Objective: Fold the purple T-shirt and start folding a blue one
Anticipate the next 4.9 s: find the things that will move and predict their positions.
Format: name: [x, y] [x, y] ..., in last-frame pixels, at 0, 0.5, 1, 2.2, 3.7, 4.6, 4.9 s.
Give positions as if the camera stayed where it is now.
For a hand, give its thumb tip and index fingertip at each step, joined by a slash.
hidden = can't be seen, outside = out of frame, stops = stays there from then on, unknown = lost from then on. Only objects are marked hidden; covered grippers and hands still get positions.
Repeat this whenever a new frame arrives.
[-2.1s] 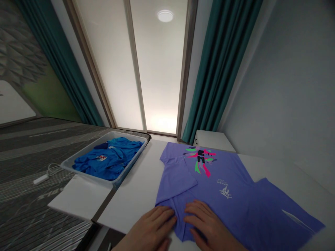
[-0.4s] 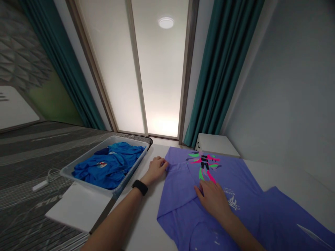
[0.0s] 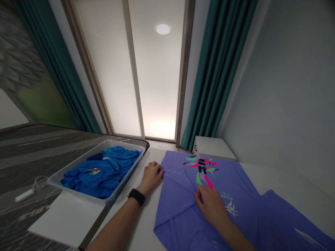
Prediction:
left hand: [163, 171]/[162, 173] [162, 173]/[166, 164] [174, 191]/[174, 176] [166, 178]/[168, 166] [175, 158]/[175, 152] [173, 172]/[175, 164] [163, 166]/[166, 167]
right hand: [197, 193]/[198, 199] [198, 192]/[191, 183] [180, 181]/[176, 171] [204, 177]/[205, 168] [204, 187]/[204, 175] [196, 183]/[197, 172] [193, 185]/[194, 173]

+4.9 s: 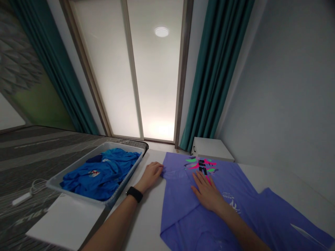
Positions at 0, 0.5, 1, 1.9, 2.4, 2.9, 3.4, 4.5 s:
left hand: [162, 168]/[165, 168] [159, 174]/[163, 175] [160, 172]/[160, 175] [162, 172]/[165, 170] [181, 194]/[179, 176] [180, 202]/[177, 175] [171, 235]/[173, 191] [170, 211]/[175, 189]
right hand: [192, 186]/[193, 174] [166, 190]/[164, 177] [166, 190]/[167, 176] [176, 184]/[179, 172] [177, 184]/[179, 172] [177, 184]/[179, 172] [177, 184]/[180, 172] [190, 205]/[188, 188]

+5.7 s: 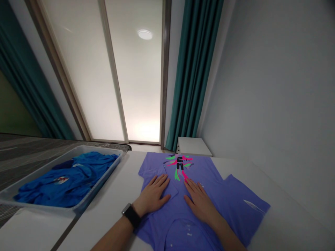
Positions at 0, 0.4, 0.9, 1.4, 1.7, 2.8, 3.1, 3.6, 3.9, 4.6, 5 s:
left hand: [169, 196]/[171, 179] [177, 195]/[181, 181] [195, 185]/[199, 182] [195, 193]/[198, 186] [204, 196]/[208, 189] [221, 177]/[221, 179] [213, 178]/[214, 180] [203, 173]/[204, 171] [195, 177]/[198, 177] [185, 193]/[192, 193] [191, 201]/[196, 199]
right hand: [185, 196]/[184, 182] [190, 190]/[185, 181] [203, 187]/[195, 178] [226, 186]/[217, 178] [238, 183]/[233, 177] [220, 189]/[219, 186] [229, 207]/[223, 202] [209, 208]/[201, 197] [208, 199]/[199, 196] [205, 199]/[194, 195] [211, 173]/[205, 171]

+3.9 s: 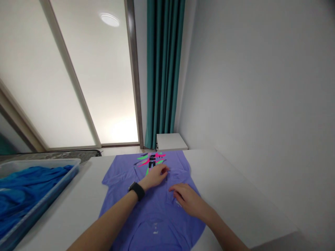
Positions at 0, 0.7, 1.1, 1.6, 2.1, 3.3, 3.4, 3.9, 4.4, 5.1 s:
left hand: [166, 174]/[169, 173] [155, 193]/[161, 191] [160, 199]/[165, 196] [160, 201]/[165, 197] [165, 199]/[165, 198] [172, 165]/[170, 171] [172, 165]/[170, 170] [178, 168]/[176, 171] [174, 168]/[172, 169] [172, 167]/[174, 166]
right hand: [176, 194]/[168, 193] [174, 194]/[163, 193] [181, 167]/[177, 165] [179, 171]/[179, 171] [180, 169]/[179, 170] [192, 170]/[190, 172] stops

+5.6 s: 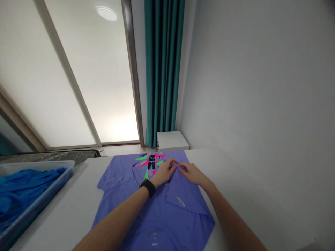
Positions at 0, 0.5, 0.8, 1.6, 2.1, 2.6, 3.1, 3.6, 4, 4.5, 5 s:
left hand: [176, 166]/[177, 164] [174, 183]/[171, 165] [168, 193]/[173, 181] [177, 228]/[180, 202] [157, 188]/[157, 191] [161, 189]/[160, 194] [177, 224]/[180, 199] [178, 227]/[178, 198] [177, 226]/[177, 198] stops
right hand: [180, 169]/[177, 169] [178, 166]/[177, 166] [178, 169]/[178, 169] [177, 166]/[178, 166] [176, 165]/[177, 165] [176, 165]/[177, 165] [175, 166]/[177, 166] [173, 165]/[173, 166] [174, 165]/[174, 165] [187, 164]/[184, 164] [191, 167]/[187, 166]

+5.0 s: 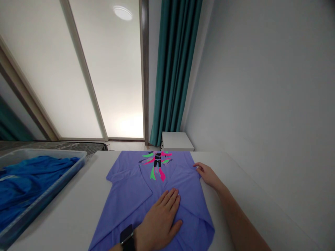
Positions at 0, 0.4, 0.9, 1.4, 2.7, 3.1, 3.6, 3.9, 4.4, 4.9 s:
left hand: [180, 224]/[183, 198] [180, 223]/[184, 198] [180, 225]/[183, 199] [181, 231]/[183, 199] [147, 181]/[148, 185] [147, 183]/[148, 186] [175, 225]/[185, 203] [172, 224]/[182, 204] stops
right hand: [197, 169]/[193, 168] [196, 168]/[191, 167] [185, 202]/[184, 184] [185, 200]/[184, 183] [204, 222]/[203, 223] [207, 224]/[207, 224] [216, 227]/[212, 223] [219, 230]/[213, 231] [193, 196]/[187, 183] [183, 189]/[187, 174]

